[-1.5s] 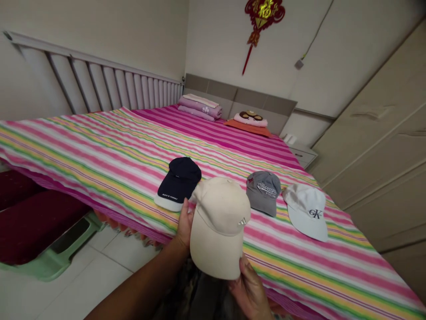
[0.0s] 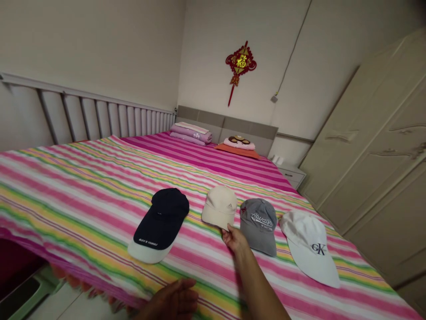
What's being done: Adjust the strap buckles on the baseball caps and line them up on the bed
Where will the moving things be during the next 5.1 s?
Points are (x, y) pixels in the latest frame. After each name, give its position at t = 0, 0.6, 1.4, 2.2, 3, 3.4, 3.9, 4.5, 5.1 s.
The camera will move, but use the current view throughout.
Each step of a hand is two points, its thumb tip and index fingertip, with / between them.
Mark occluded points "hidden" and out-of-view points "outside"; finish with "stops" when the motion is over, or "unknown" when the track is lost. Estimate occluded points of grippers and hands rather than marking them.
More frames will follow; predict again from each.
navy baseball cap: (163, 218) (163, 218) (163, 218) (167, 211) (207, 293) outside outside outside outside
left hand: (183, 279)/(192, 282) (185, 280)/(192, 284) (136, 252)/(133, 256) (153, 222)/(151, 220) outside/(179, 308) (170, 269)/(189, 270) (159, 291)/(172, 277) (169, 311)/(183, 296) outside/(193, 295)

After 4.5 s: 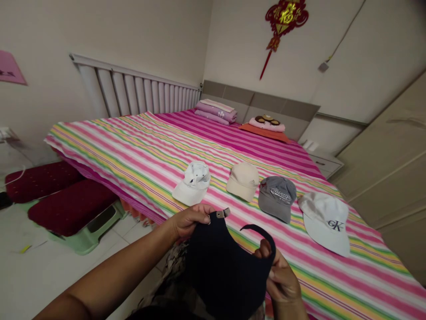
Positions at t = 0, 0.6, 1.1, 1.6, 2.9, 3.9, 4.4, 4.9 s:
navy baseball cap: (226, 267) (226, 276) (223, 284) (221, 283) (223, 281) (223, 290) (221, 289) (224, 286)
left hand: (209, 223)/(217, 219) (217, 227)/(224, 219) (221, 229)/(226, 223) (230, 230)/(230, 229) (236, 234)/(238, 232) (231, 254)/(239, 233) (228, 245)/(238, 234) (236, 243)/(239, 232)
right hand: (270, 271)/(264, 255) (280, 274)/(275, 270) (290, 254)/(281, 259) (264, 237)/(255, 244) (245, 242)/(249, 252) (249, 240)/(249, 247) (246, 239)/(246, 247) (249, 237)/(251, 247)

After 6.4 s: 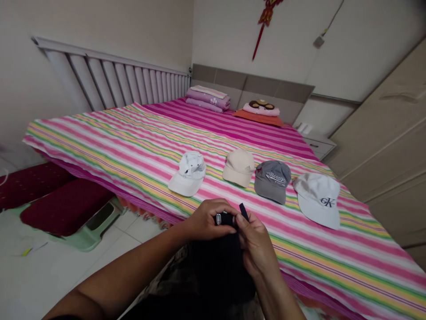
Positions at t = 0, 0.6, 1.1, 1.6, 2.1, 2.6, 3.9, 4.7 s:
navy baseball cap: (222, 268) (215, 259) (213, 259) (214, 261) (217, 262) (220, 263) (221, 268) (228, 276)
left hand: (236, 231)/(241, 216) (227, 209)/(232, 210) (226, 209)/(231, 210) (230, 217)/(234, 212) (232, 220)/(237, 213) (234, 223)/(240, 215) (234, 230)/(242, 219) (237, 235)/(242, 226)
right hand: (238, 213)/(239, 219) (244, 212)/(243, 227) (239, 213)/(241, 227) (241, 216)/(242, 228) (241, 219)/(241, 227) (244, 219)/(244, 227) (245, 225)/(245, 231) (248, 229)/(249, 239)

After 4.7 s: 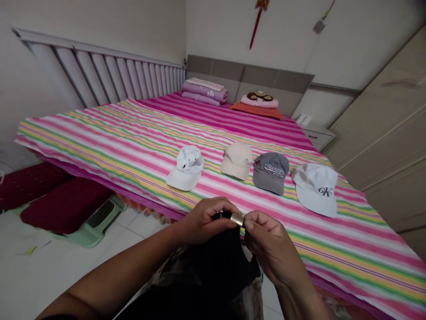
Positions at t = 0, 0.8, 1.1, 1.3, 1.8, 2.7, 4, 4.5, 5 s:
navy baseball cap: (225, 265) (233, 275) (236, 277) (236, 277) (237, 276) (233, 274) (236, 278) (234, 272) (233, 271)
left hand: (234, 225)/(239, 217) (236, 232)/(240, 218) (241, 238)/(244, 222) (240, 238)/(246, 224) (245, 232)/(253, 223) (233, 230)/(241, 220) (243, 235)/(245, 231) (240, 230)/(241, 228) (233, 227)/(234, 224)
right hand: (245, 219)/(246, 229) (247, 220)/(249, 230) (247, 225)/(252, 234) (249, 227)/(253, 237) (255, 226)/(258, 236) (248, 222)/(249, 231) (248, 236)/(249, 245) (248, 229)/(248, 234) (242, 227)/(243, 235)

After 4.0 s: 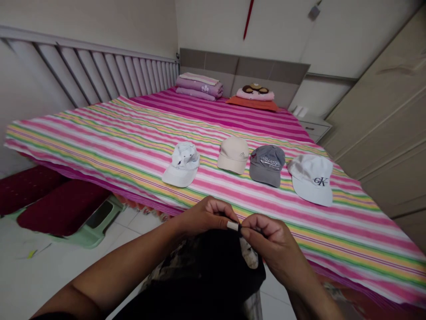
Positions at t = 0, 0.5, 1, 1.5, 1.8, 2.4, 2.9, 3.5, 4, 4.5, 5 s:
left hand: (236, 227)/(239, 223) (233, 222)/(235, 220) (227, 219)/(228, 217) (226, 218)/(226, 214) (227, 218)/(227, 213) (223, 220)/(225, 219) (226, 221)/(224, 218) (228, 221)/(222, 221) (220, 222)/(224, 225) (223, 224)/(219, 226) (223, 224)/(219, 227)
right hand: (241, 227)/(243, 236) (241, 221)/(241, 226) (235, 219)/(236, 227) (230, 217)/(235, 225) (230, 218)/(235, 227) (233, 220)/(238, 229) (229, 223)/(232, 224) (231, 224)/(233, 229) stops

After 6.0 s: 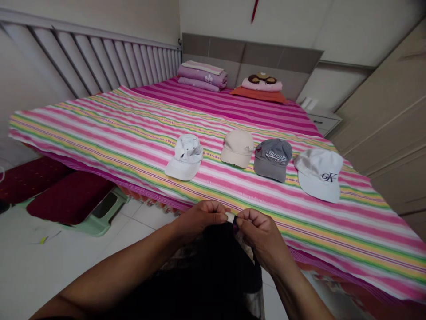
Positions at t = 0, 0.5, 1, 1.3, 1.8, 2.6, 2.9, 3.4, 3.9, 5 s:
left hand: (230, 218)/(225, 219) (231, 220)/(224, 222) (230, 221)/(224, 222) (231, 220)/(225, 220) (233, 232)/(233, 217) (234, 227)/(237, 223) (234, 226)/(236, 224) (233, 224)/(236, 221) stops
right hand: (235, 217)/(238, 225) (236, 221)/(240, 227) (236, 223)/(240, 228) (238, 218)/(240, 226) (239, 217)/(245, 226) (242, 216)/(246, 228) (240, 215)/(245, 227) (238, 217)/(240, 226) stops

